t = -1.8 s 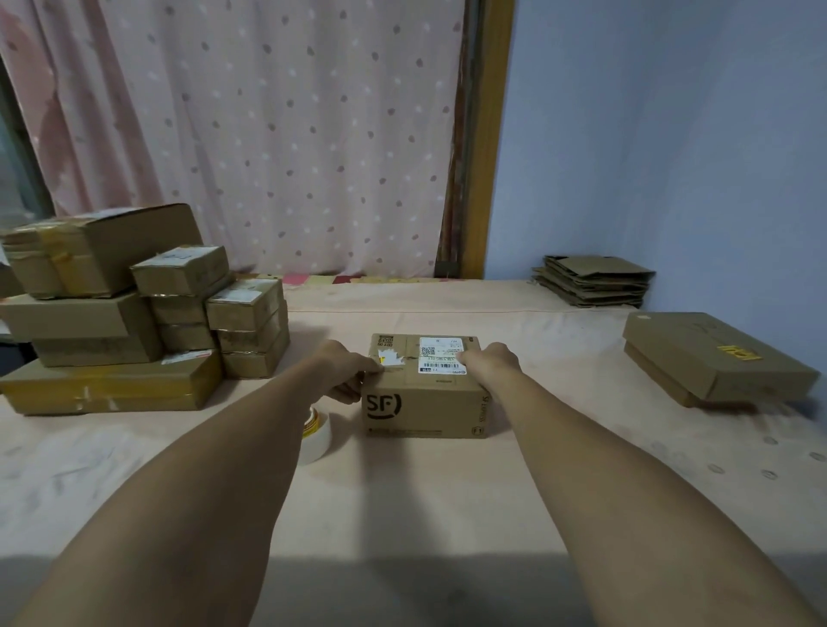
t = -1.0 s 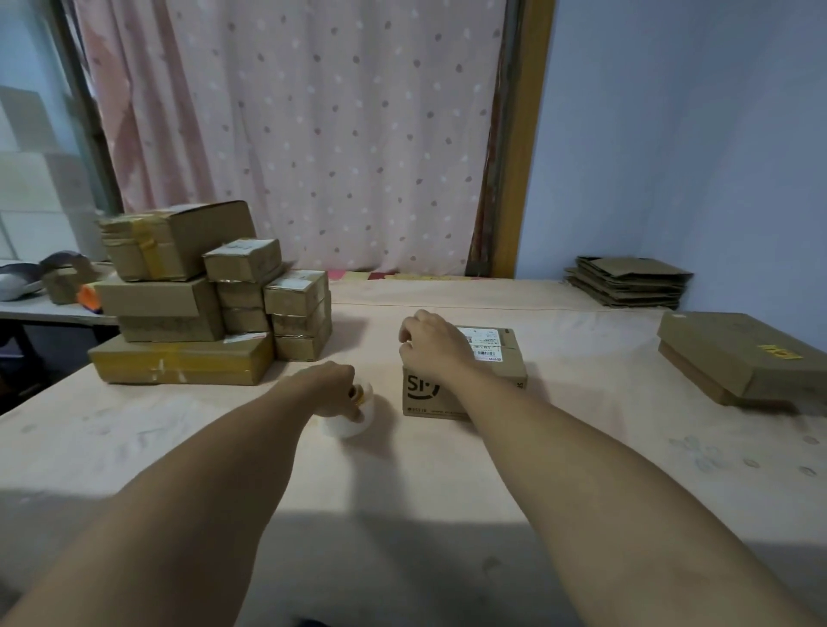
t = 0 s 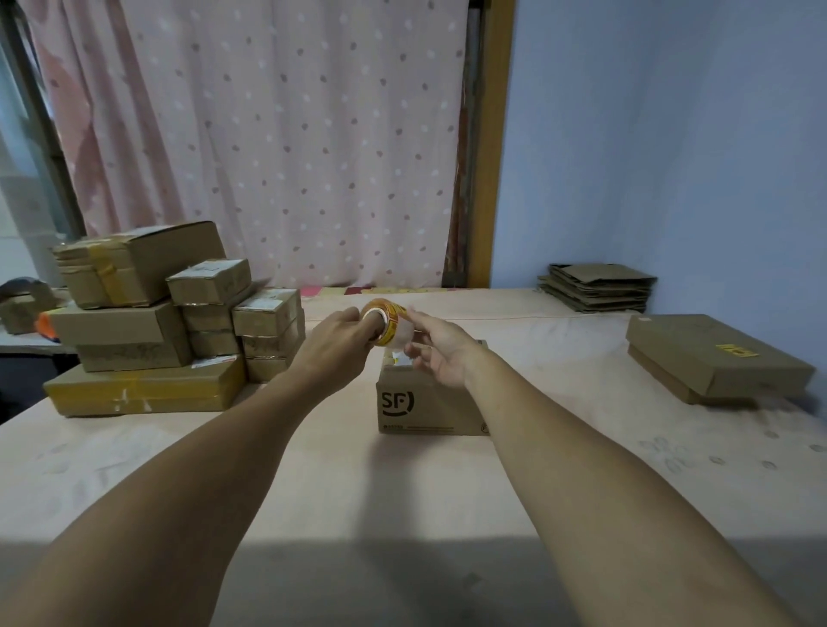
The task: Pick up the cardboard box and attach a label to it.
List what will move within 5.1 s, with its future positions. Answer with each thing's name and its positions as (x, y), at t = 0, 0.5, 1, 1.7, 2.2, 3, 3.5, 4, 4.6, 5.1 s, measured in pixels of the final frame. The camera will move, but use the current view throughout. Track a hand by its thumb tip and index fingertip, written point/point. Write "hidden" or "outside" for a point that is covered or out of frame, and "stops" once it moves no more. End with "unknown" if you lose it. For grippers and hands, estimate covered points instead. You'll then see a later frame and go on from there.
SF cardboard box: (433, 389) (433, 389) (433, 389) (433, 389) (433, 389) (433, 389) (433, 389) (433, 389) (433, 389) (463, 411)
roll of yellow labels: (386, 324) (405, 333) (410, 341) (400, 339) (392, 340) (334, 368) (342, 403) (340, 405) (344, 396) (344, 396)
yellow sticker label: hidden (410, 319) (412, 328) (407, 338) (412, 338) (449, 331) (456, 355) (452, 365) (442, 338) (477, 328)
left hand: (367, 343)/(369, 330) (412, 339)/(406, 334) (416, 339)/(412, 338) (401, 355)/(400, 350) (388, 358)/(377, 353) (329, 377)/(331, 381) (339, 397)/(334, 394) (338, 400)/(332, 397) (382, 342)/(368, 362) (412, 378)/(419, 369)
right hand: (406, 313)/(400, 329) (412, 326)/(415, 327) (411, 336)/(408, 321) (402, 336)/(407, 338) (413, 332)/(410, 335) (466, 328)/(461, 333) (463, 345)/(457, 350) (460, 362)/(459, 365) (458, 332)/(452, 335) (488, 325)/(487, 325)

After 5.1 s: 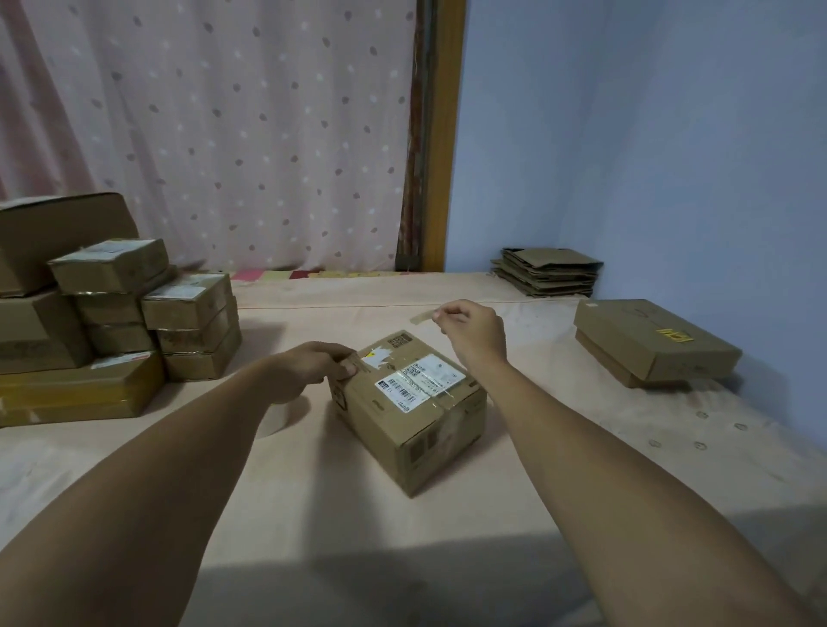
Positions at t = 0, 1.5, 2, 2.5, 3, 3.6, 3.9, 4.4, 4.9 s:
SF cardboard box: (410, 407) (416, 402) (413, 403) (414, 401) (394, 395) (404, 394) (449, 364) (558, 298) (655, 288)
yellow sticker label: (425, 317) (414, 348) (409, 351) (418, 351) (428, 353) (433, 374) (478, 344) (611, 286) (707, 276)
left hand: (354, 374)/(363, 362) (379, 346)/(376, 341) (373, 347)/(375, 345) (370, 352)/(354, 369) (393, 363)/(367, 348) (368, 357)/(352, 375) (411, 349)/(402, 359) (555, 267)/(526, 266) (677, 262)/(620, 257)
right hand: (437, 313)/(436, 314) (427, 339)/(432, 335) (424, 350)/(408, 352) (433, 347)/(425, 336) (442, 358)/(451, 335) (437, 358)/(460, 375) (496, 349)/(508, 359) (641, 297)/(647, 310) (744, 280)/(742, 297)

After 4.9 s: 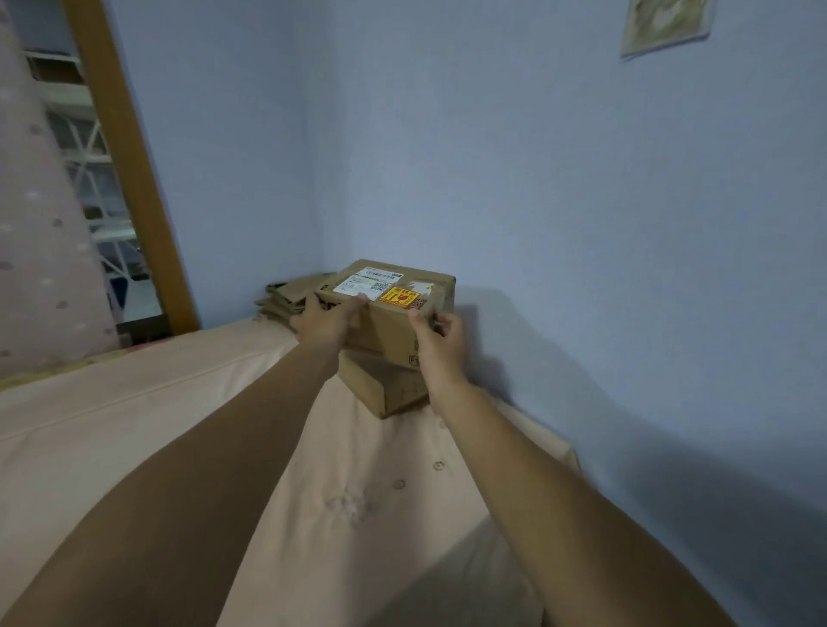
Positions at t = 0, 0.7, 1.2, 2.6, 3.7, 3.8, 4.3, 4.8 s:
yellow sticker label: (401, 297) (382, 308) stops
left hand: (365, 293)/(328, 292) (378, 315)/(369, 312) (347, 338)/(335, 336) outside outside outside outside outside
right hand: (410, 304)/(425, 315) (387, 355)/(393, 332) (365, 372)/(389, 359) outside outside outside outside (1, 594)/(21, 585)

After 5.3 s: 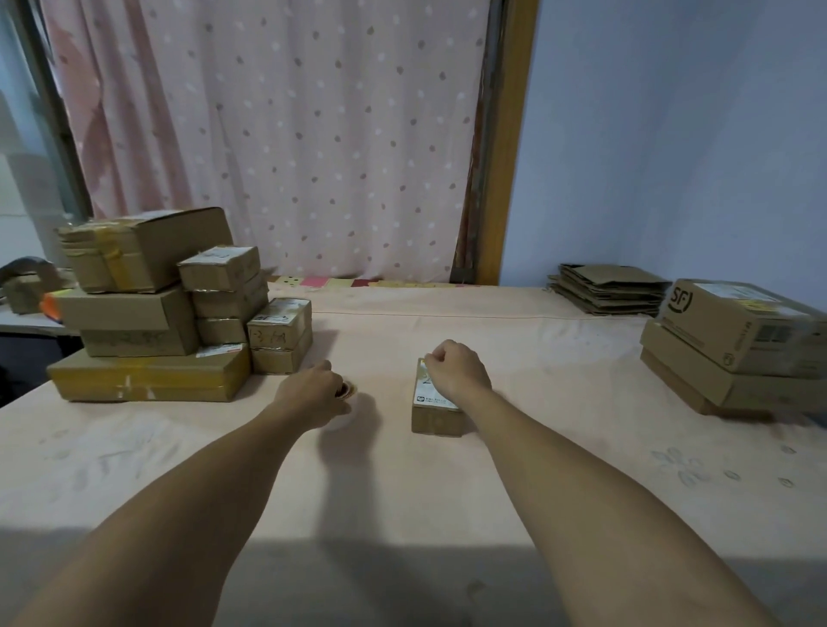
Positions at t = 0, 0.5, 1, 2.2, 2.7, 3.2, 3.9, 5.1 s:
roll of yellow labels: (336, 399) (368, 369) (396, 344) (400, 354) (393, 353) (389, 354) (389, 354) (373, 391)
yellow sticker label: hidden hidden hidden (411, 350) (410, 354) (407, 355) (420, 351) (435, 394)
left hand: (347, 404)/(333, 395) (358, 378)/(358, 376) (384, 365)/(393, 354) (406, 365)/(386, 374) (404, 366)/(378, 369) (403, 366)/(378, 370) (390, 366)/(366, 373) (367, 397)/(367, 395)
right hand: (433, 353)/(435, 363) (401, 350)/(405, 362) (403, 361)/(412, 338) (403, 355)/(409, 347) (407, 353)/(408, 350) (404, 353)/(405, 353) (426, 345)/(419, 352) (449, 392)/(451, 396)

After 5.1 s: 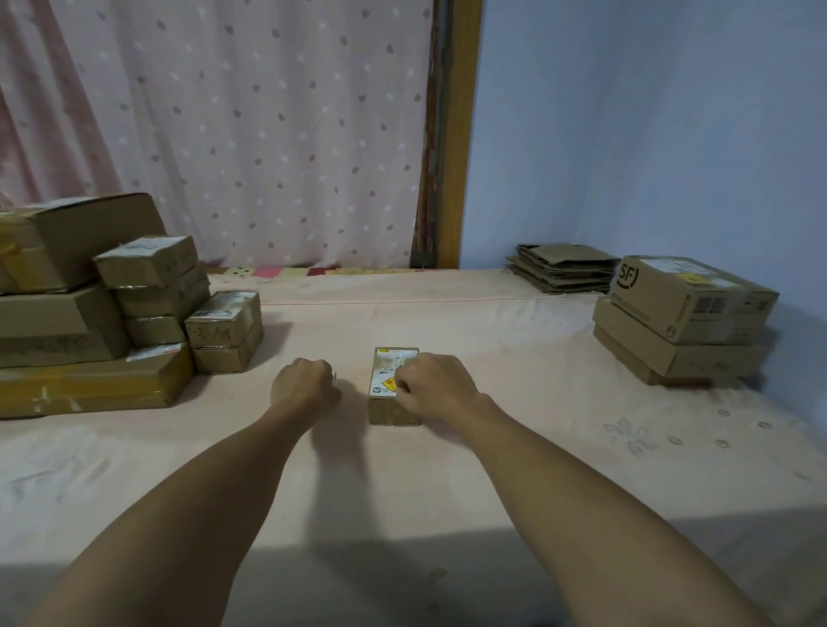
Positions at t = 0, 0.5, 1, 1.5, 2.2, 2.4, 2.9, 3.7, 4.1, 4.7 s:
small cardboard box with white shipping label: (394, 387) (394, 387) (394, 387) (404, 385) (557, 358) (576, 361) (579, 349) stops
yellow sticker label: (390, 384) (396, 386) (395, 386) (409, 382) (569, 359) (594, 361) (602, 348) stops
left hand: (321, 392)/(321, 390) (323, 391)/(320, 389) (333, 387)/(323, 380) (396, 374)/(375, 372) (567, 380)/(557, 376) (590, 384)/(584, 376) (590, 362)/(584, 354) (568, 367)/(564, 356) (475, 347)/(462, 340) (214, 324)/(204, 320)
right hand: (405, 381)/(408, 385) (402, 376)/(402, 369) (403, 376)/(402, 372) (416, 380)/(427, 393) (584, 359)/(594, 366) (606, 371)/(614, 369) (610, 375)/(620, 359) (596, 382)/(596, 368) (505, 348)/(512, 340) (274, 315)/(286, 308)

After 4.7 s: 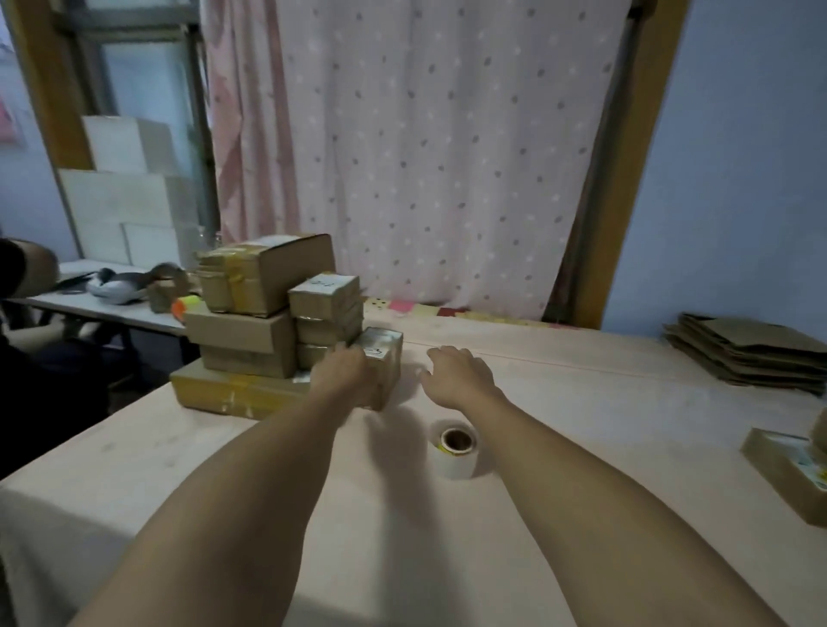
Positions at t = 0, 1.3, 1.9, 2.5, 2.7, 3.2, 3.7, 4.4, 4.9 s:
small cardboard box with scribbled label: (379, 353) (373, 352) (376, 349) (390, 356) (395, 353) (478, 370) (550, 431) (553, 453) (555, 460)
left hand: (369, 366)/(359, 359) (355, 363)/(344, 362) (371, 368)/(350, 364) (363, 350)/(355, 365) (374, 358)/(372, 359) (466, 381)/(457, 386) (536, 436)/(528, 438) (496, 439)/(502, 442) (460, 460)/(458, 461)
right hand: (423, 368)/(432, 359) (363, 368)/(363, 360) (384, 368)/(388, 343) (400, 353)/(402, 357) (403, 355)/(408, 356) (500, 383)/(503, 377) (568, 441)/(572, 441) (589, 448)/(584, 453) (537, 437)/(530, 445)

